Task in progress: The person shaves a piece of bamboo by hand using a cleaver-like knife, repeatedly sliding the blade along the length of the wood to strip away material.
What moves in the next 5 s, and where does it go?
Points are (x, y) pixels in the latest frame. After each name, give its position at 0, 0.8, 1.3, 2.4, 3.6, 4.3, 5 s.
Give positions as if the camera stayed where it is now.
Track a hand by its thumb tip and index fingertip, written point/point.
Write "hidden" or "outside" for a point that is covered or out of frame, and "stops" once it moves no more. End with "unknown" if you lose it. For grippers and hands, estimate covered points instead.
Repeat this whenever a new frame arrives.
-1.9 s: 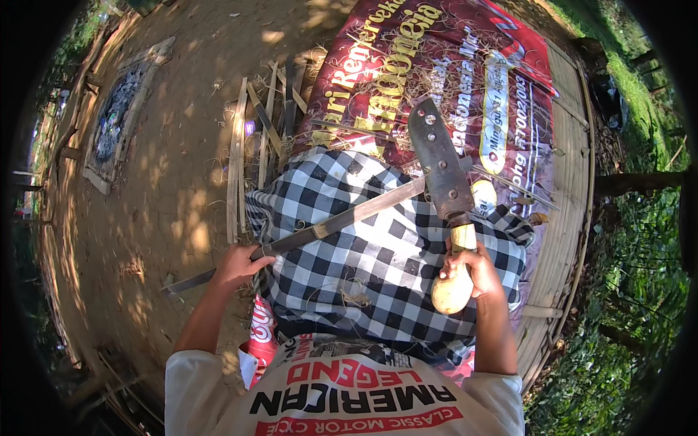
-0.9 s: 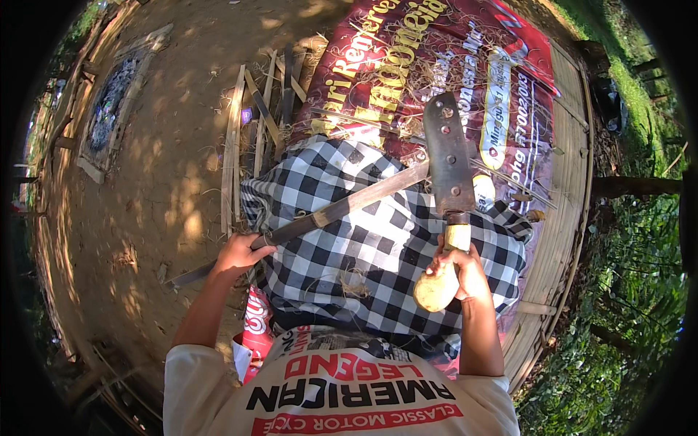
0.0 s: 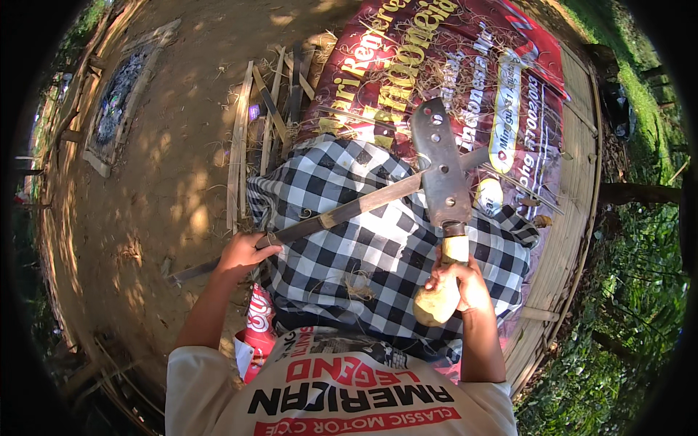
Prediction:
cleaver with wooden handle: (449, 204) (445, 211) (418, 217) (424, 198) (455, 192) (371, 203) (441, 139)
left hand: (278, 249)/(271, 243) (279, 249)/(270, 244) (283, 249)/(271, 244) (288, 252)/(278, 246) (285, 256)/(276, 246) (290, 261)/(285, 253) (294, 255)/(286, 253)
right hand: (442, 272)/(437, 253) (431, 282)/(427, 261) (420, 288)/(414, 268) (419, 272)/(419, 256) (433, 256)/(444, 253) (425, 224)/(431, 210) (466, 185)/(477, 173)

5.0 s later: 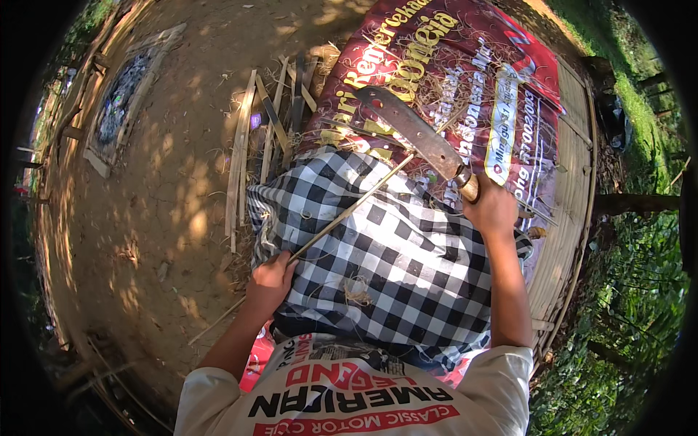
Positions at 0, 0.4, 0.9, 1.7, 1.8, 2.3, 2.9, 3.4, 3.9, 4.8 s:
cleaver with wooden handle: (438, 154) (375, 198) (439, 149) (514, 152) (480, 147) (403, 163) (457, 151) (477, 172) (473, 191) (488, 189)
left hand: (294, 262)/(287, 260) (294, 261)/(287, 258) (297, 260)/(288, 257) (294, 258)/(287, 251) (294, 260)/(288, 253) (297, 262)/(289, 258) (301, 258)/(287, 250) (298, 258)/(286, 242) (291, 256)/(283, 241) (287, 252)/(279, 245)
right hand: (462, 198)/(472, 187) (426, 219)/(433, 207) (467, 198)/(482, 187) (497, 205)/(504, 198) (474, 211)/(483, 200) (441, 210)/(449, 192) (457, 211)/(461, 207) (448, 227)/(456, 222) (456, 248)/(461, 242) (465, 250)/(469, 242)

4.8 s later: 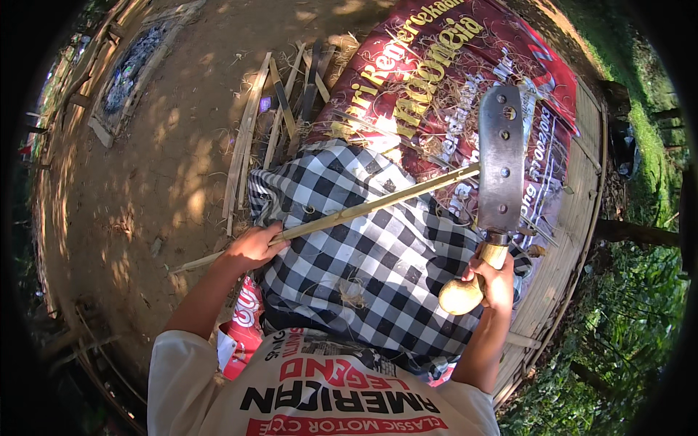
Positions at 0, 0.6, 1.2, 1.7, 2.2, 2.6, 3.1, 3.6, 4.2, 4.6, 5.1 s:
cleaver with wooden handle: (499, 205) (460, 210) (486, 204) (455, 219) (453, 219) (444, 232) (441, 228) (476, 216) (420, 234) (422, 227) (436, 225)
right hand: (469, 263)/(474, 256) (439, 271)/(442, 261) (459, 264)/(462, 250) (443, 286)/(441, 270) (439, 279)/(443, 270) (437, 300)/(434, 286) (428, 292)/(429, 280) (448, 278)/(448, 267) (421, 301)/(418, 285) (407, 284)/(413, 278) (424, 290)/(424, 274)

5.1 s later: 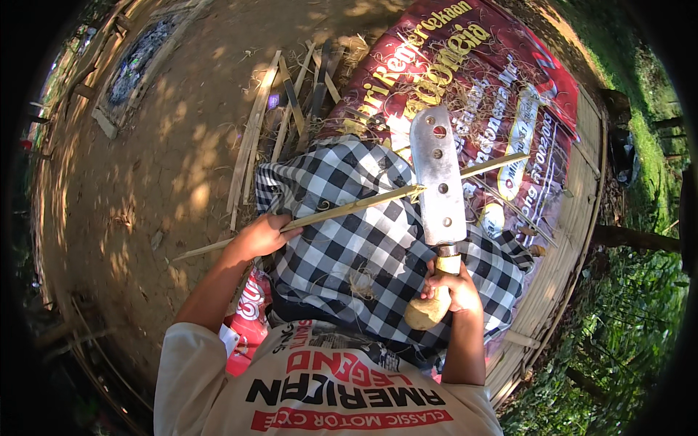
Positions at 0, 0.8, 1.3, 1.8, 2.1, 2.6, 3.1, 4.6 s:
cleaver with wooden handle: (444, 219) (425, 222) (430, 227) (414, 228) (414, 234) (411, 231) (460, 225) (421, 226)
right hand: (431, 282)/(431, 266) (413, 284)/(414, 272) (416, 292)/(414, 281) (404, 291)/(405, 278) (408, 301)/(404, 289) (404, 295)/(403, 283) (423, 285)/(426, 275) (416, 291)/(416, 280)

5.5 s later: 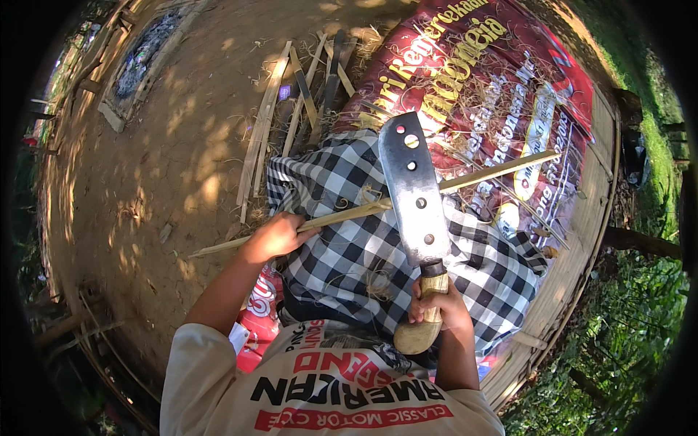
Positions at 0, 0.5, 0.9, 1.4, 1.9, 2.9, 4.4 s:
cleaver with wooden handle: (425, 234) (419, 235) (462, 227) (413, 244) (385, 247) (505, 217) (420, 230)
left hand: (317, 232)/(298, 232) (317, 233)/(298, 235) (318, 231)/(299, 231) (318, 231)/(300, 230) (316, 233)/(299, 231) (317, 236)/(299, 218) (315, 239)/(299, 213)
right hand: (425, 302)/(422, 290) (413, 302)/(414, 289) (436, 290)/(438, 278) (411, 310)/(410, 296) (396, 306)/(394, 302) (472, 263)/(478, 261) (419, 292)/(424, 283)

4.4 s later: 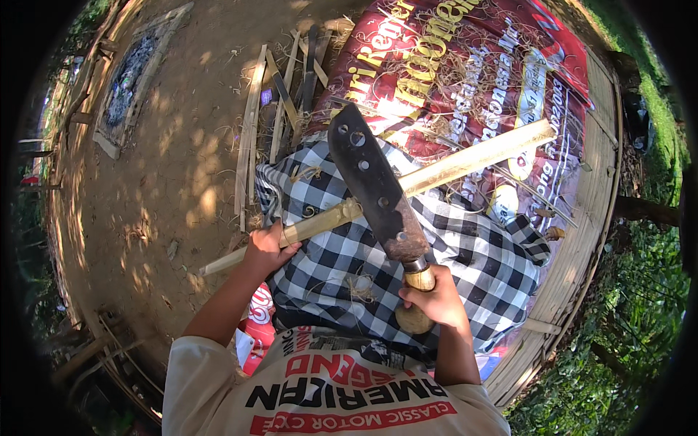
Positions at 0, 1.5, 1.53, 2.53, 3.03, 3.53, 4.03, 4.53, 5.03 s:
cleaver with wooden handle: (398, 229) (451, 209) (460, 206) (436, 213) (442, 211) (399, 233) (415, 225) (394, 246) (411, 239)
long bamboo strip: (365, 203) (359, 200) (361, 200) (362, 196) (361, 194) (355, 199) (359, 188) (355, 198) (373, 202)
left hand: (297, 247)/(280, 224) (302, 244)/(283, 227) (302, 243)/(283, 227) (304, 241)/(282, 231) (309, 240)/(286, 233) (303, 240)/(284, 229) (307, 239)/(285, 230) (307, 245)/(287, 233) (308, 276)/(306, 282)
right hand: (404, 295)/(408, 285) (433, 282)/(436, 273) (439, 280)/(442, 270) (424, 283)/(426, 271) (422, 280)/(424, 273) (404, 295)/(403, 287) (411, 294)/(412, 283) (404, 306)/(408, 297) (434, 289)/(445, 272)

